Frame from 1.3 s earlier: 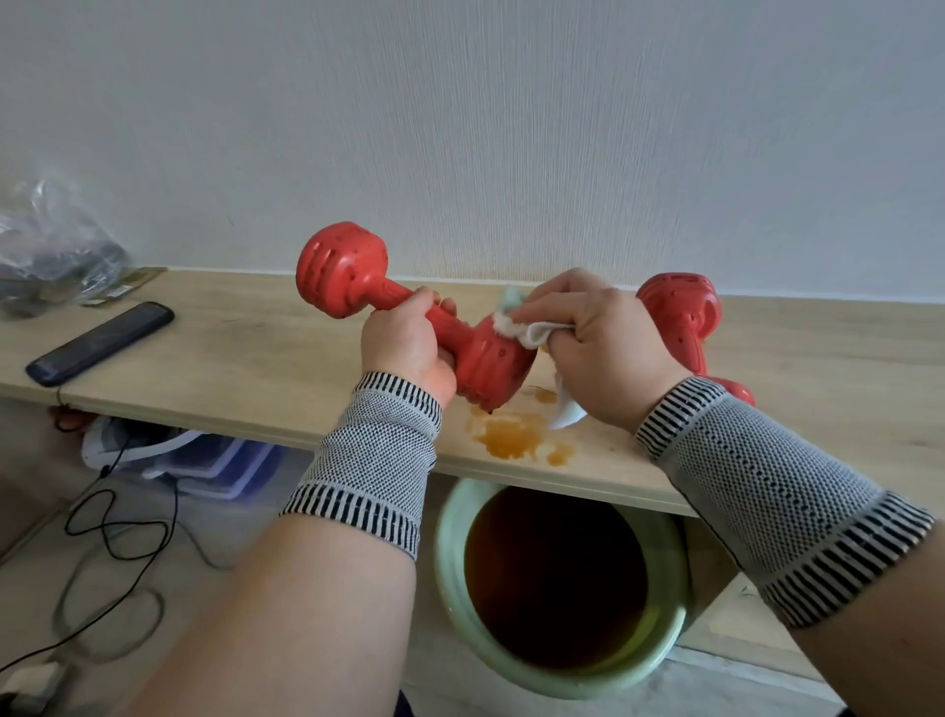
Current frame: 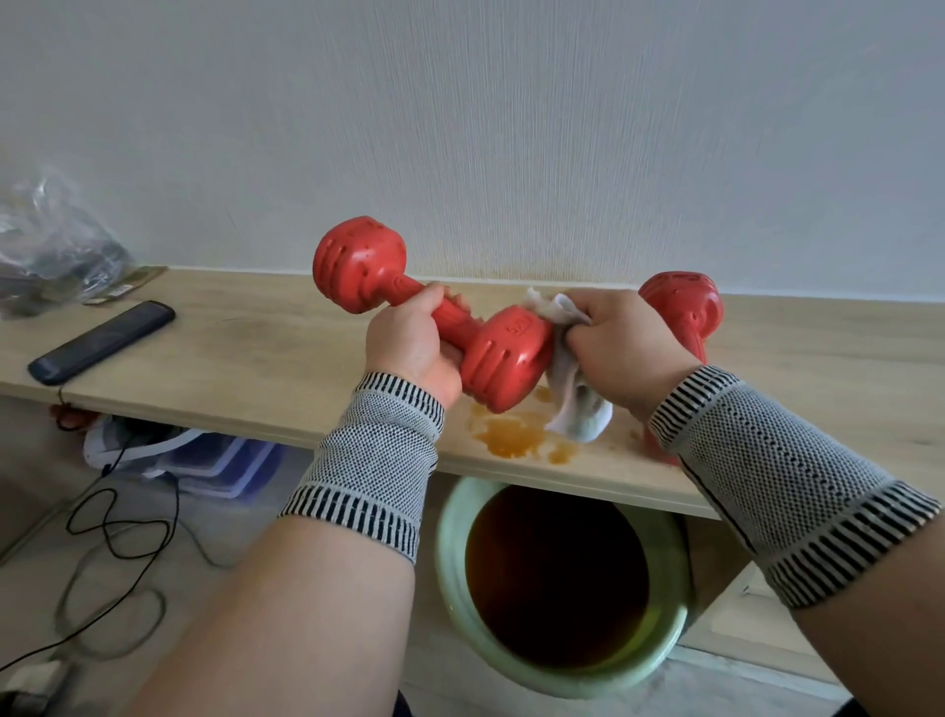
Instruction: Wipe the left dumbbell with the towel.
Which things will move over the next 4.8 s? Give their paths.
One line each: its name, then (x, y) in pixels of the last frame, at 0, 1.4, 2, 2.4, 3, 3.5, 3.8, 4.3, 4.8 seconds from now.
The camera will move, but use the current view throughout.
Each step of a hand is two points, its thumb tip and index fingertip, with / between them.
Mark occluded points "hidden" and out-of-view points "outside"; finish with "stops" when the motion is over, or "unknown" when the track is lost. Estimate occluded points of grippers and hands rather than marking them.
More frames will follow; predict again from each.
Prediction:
red dumbbell: (431, 310) (416, 312) (425, 306) (408, 317) (435, 303) (416, 310) (413, 312) (411, 313) (429, 306)
white and green towel: (573, 370) (528, 339) (576, 370) (527, 341) (574, 343) (507, 347) (487, 356) (485, 365) (571, 372)
left hand: (449, 290)/(447, 292) (439, 294)/(431, 290) (440, 280)/(438, 282) (427, 292)/(427, 293) (444, 277)/(441, 277) (429, 276)/(420, 279) (425, 283)/(421, 286) (423, 285)/(419, 287) (427, 260)/(433, 284)
right hand: (569, 321)/(545, 342) (551, 326)/(506, 328) (568, 317)/(541, 328) (543, 325)/(507, 328) (562, 301)/(540, 305) (522, 337)/(496, 346) (508, 353)/(477, 356) (507, 357)/(480, 369) (555, 326)/(554, 347)

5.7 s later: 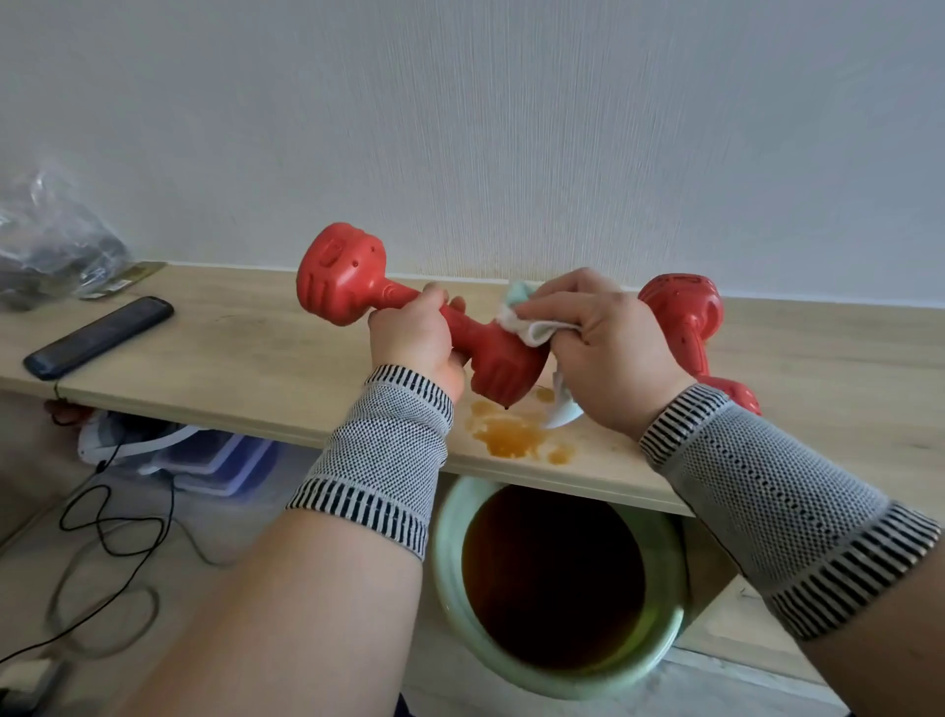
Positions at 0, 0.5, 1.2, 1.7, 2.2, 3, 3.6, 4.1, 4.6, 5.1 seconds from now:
red dumbbell: (422, 315) (394, 323) (397, 317) (398, 305) (400, 295) (419, 314) (406, 317) (408, 321) (413, 315) (429, 297)
white and green towel: (537, 331) (538, 351) (486, 287) (547, 343) (559, 352) (513, 283) (471, 297) (496, 297) (535, 284) (531, 263)
left hand: (445, 291)/(440, 289) (400, 298)/(398, 290) (412, 295)/(430, 283) (398, 280)/(417, 271) (411, 268)/(403, 262) (425, 284)/(456, 282) (430, 279)/(468, 274) (436, 273)/(469, 276) (426, 280)/(445, 264) (459, 271)/(467, 274)
right hand: (555, 319)/(511, 308) (540, 335)/(520, 353) (516, 300)/(484, 267) (562, 317)/(546, 308) (541, 328)/(539, 323) (537, 302)/(502, 277) (513, 328)/(471, 268) (521, 312)/(481, 265) (537, 268)/(531, 256) (517, 289)/(526, 233)

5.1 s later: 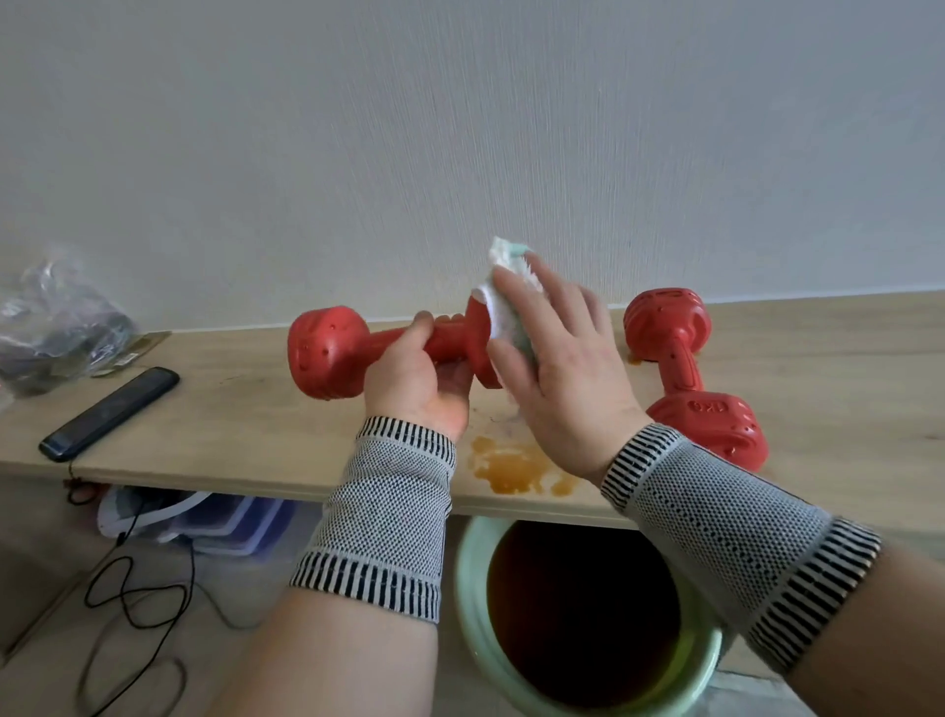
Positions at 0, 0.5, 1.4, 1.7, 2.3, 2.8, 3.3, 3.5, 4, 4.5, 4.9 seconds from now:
red dumbbell: (415, 344) (419, 342) (419, 325) (425, 331) (433, 332) (420, 332) (447, 335) (433, 340) (440, 331) (430, 334) (430, 326)
white and green towel: (506, 303) (495, 312) (483, 333) (483, 361) (483, 383) (554, 413) (565, 400) (505, 338) (502, 376) (469, 387) (570, 428)
left hand: (442, 315)/(450, 317) (452, 317)/(459, 325) (448, 306)/(446, 318) (460, 312)/(453, 326) (466, 323)/(458, 331) (442, 306)/(430, 316) (438, 288)/(453, 316) (433, 292)/(449, 318) (448, 291)/(454, 321) (437, 300)/(446, 330) (442, 264)/(436, 294)
right hand: (495, 331)/(499, 275) (498, 332)/(478, 308) (491, 331)/(478, 328) (483, 378)/(481, 365) (485, 390)/(481, 381) (528, 325)/(511, 366) (552, 292)/(534, 323) (518, 313)/(504, 353) (490, 367)/(493, 365) (477, 423)/(468, 400) (531, 330)/(496, 386)

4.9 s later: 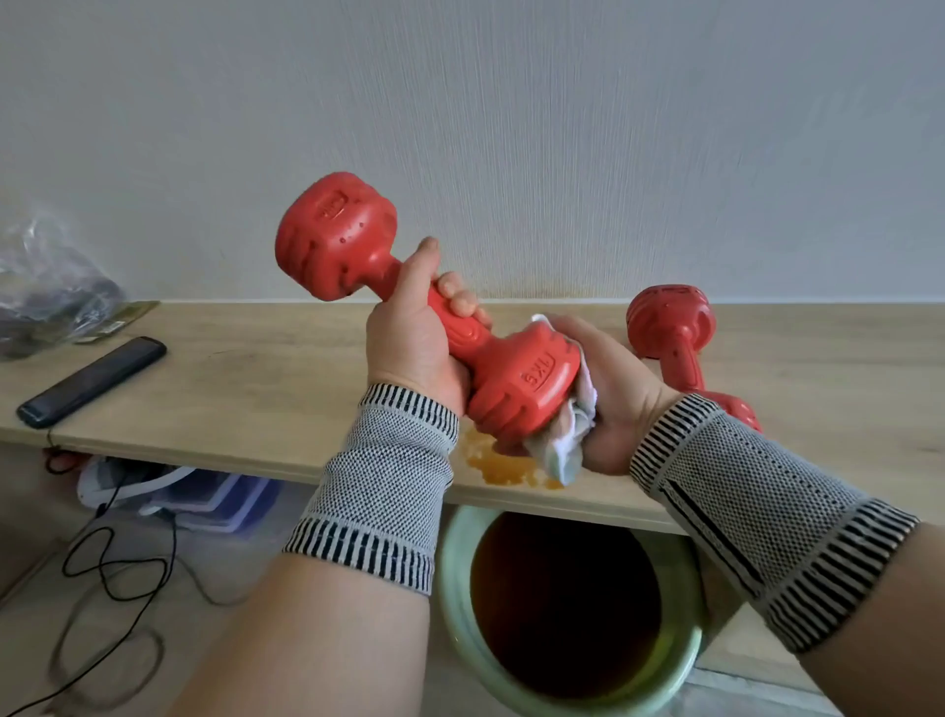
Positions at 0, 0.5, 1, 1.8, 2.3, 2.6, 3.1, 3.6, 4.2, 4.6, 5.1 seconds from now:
red dumbbell: (430, 308) (453, 323) (465, 305) (458, 309) (439, 316) (436, 294) (453, 325) (458, 314) (449, 321) (465, 305) (440, 324)
white and green towel: (569, 421) (555, 381) (577, 383) (571, 409) (509, 354) (571, 411) (535, 333) (580, 411) (564, 413) (572, 400) (505, 352)
left hand: (446, 244)/(438, 274) (454, 286)/(474, 303) (469, 269)/(484, 299) (463, 263)/(477, 299) (446, 260)/(468, 311) (467, 255)/(472, 286) (463, 287)/(475, 306) (462, 267)/(473, 299) (451, 270)/(468, 305) (461, 261)/(484, 295) (460, 277)/(474, 317)
right hand: (534, 318)/(496, 373) (552, 280)/(538, 314) (548, 314)/(532, 333) (540, 327)/(530, 355) (506, 341)/(501, 347) (549, 310)/(491, 351) (517, 325)/(520, 307) (536, 325)/(536, 366) (525, 323)/(512, 345) (552, 306)/(547, 330) (479, 352)/(489, 330)

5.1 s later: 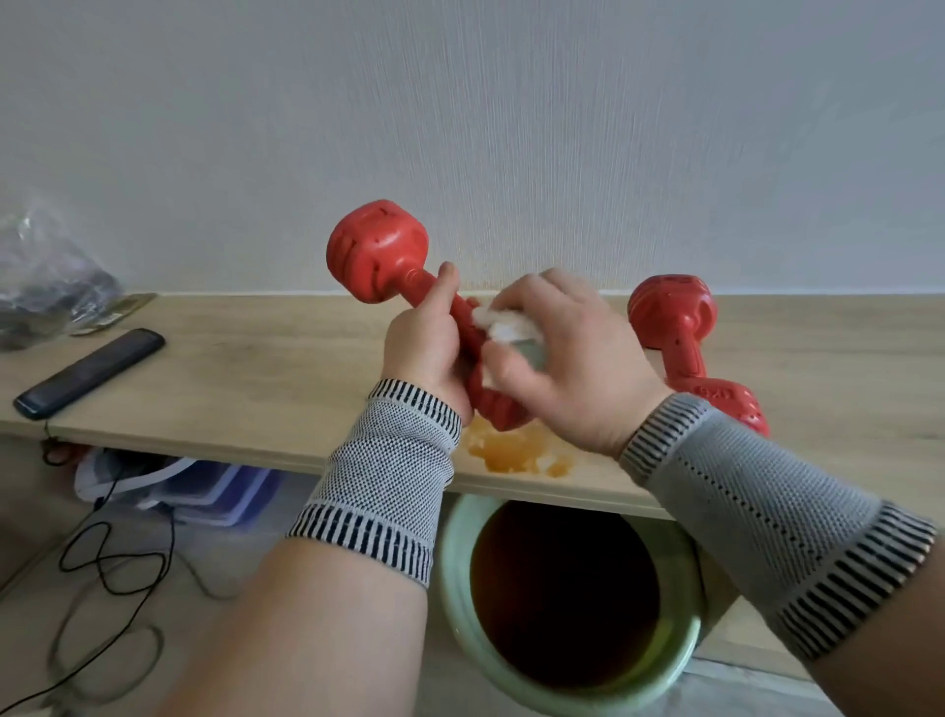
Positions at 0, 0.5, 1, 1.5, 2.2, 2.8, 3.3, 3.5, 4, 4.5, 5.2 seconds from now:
red dumbbell: (443, 312) (410, 318) (427, 308) (449, 299) (452, 291) (471, 271) (456, 271) (472, 261) (528, 241) (570, 219) (628, 233)
white and green towel: (509, 337) (541, 400) (550, 292) (558, 385) (557, 274) (573, 382) (531, 328) (549, 362) (580, 349) (570, 327) (586, 314)
left hand: (463, 264)/(478, 305) (431, 282)/(446, 296) (465, 254)/(485, 278) (482, 274)/(489, 310) (498, 270)/(503, 289) (479, 229)/(511, 284) (516, 265)/(537, 284) (533, 299)/(524, 296) (572, 342)/(538, 291) (593, 312)/(504, 237) (551, 249)/(582, 304)
right hand: (484, 337)/(493, 316) (534, 296)/(490, 334) (534, 295)/(550, 241) (571, 288)/(521, 323) (532, 265)/(525, 279) (533, 297)/(528, 323) (531, 289)/(511, 247) (540, 278)/(512, 308) (545, 308)/(539, 347) (521, 282)/(499, 296) (561, 251)/(544, 280)

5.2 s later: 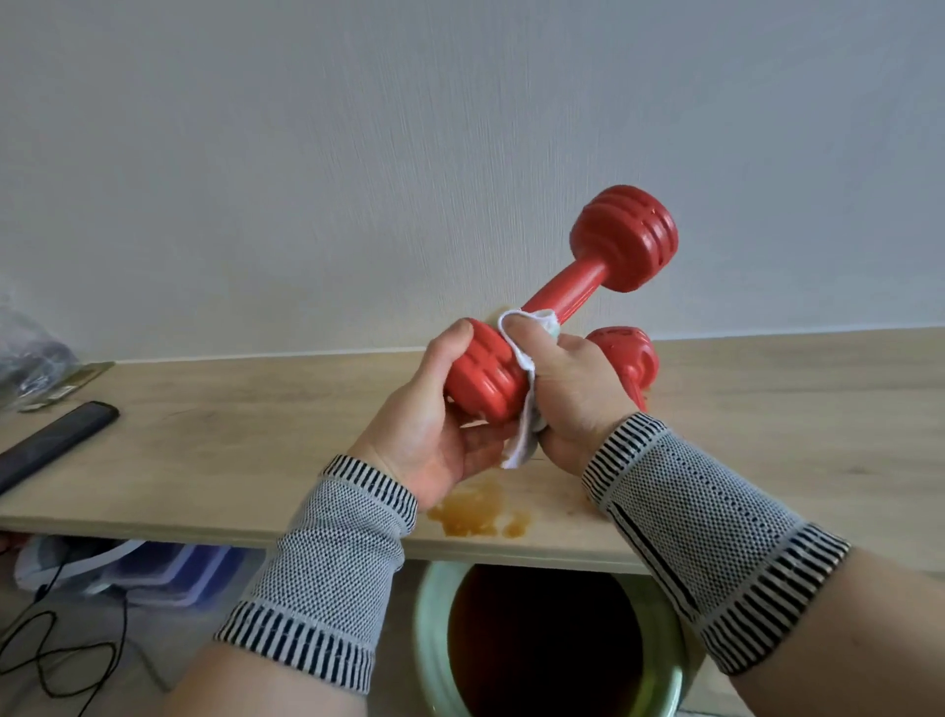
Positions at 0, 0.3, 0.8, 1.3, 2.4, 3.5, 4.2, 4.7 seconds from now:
red dumbbell: (555, 303) (556, 324) (552, 327) (541, 369) (507, 432) (501, 438) stops
white and green towel: (526, 377) (547, 362) (579, 329) (557, 351) (512, 346) (507, 343) (494, 359) (498, 347)
left hand: (481, 324)/(521, 368) (527, 423)/(467, 336) (486, 368)/(533, 418) (526, 378)/(523, 400) (519, 403)/(528, 411) (525, 404)/(517, 405) (520, 409)/(524, 412) (512, 400)/(526, 409)
right hand: (496, 321)/(485, 346) (534, 300)/(521, 333) (575, 272)/(556, 281) (546, 298)/(532, 326) (511, 357)/(501, 350) (512, 357)/(497, 324) (496, 368)/(489, 355) (499, 359)/(499, 344)

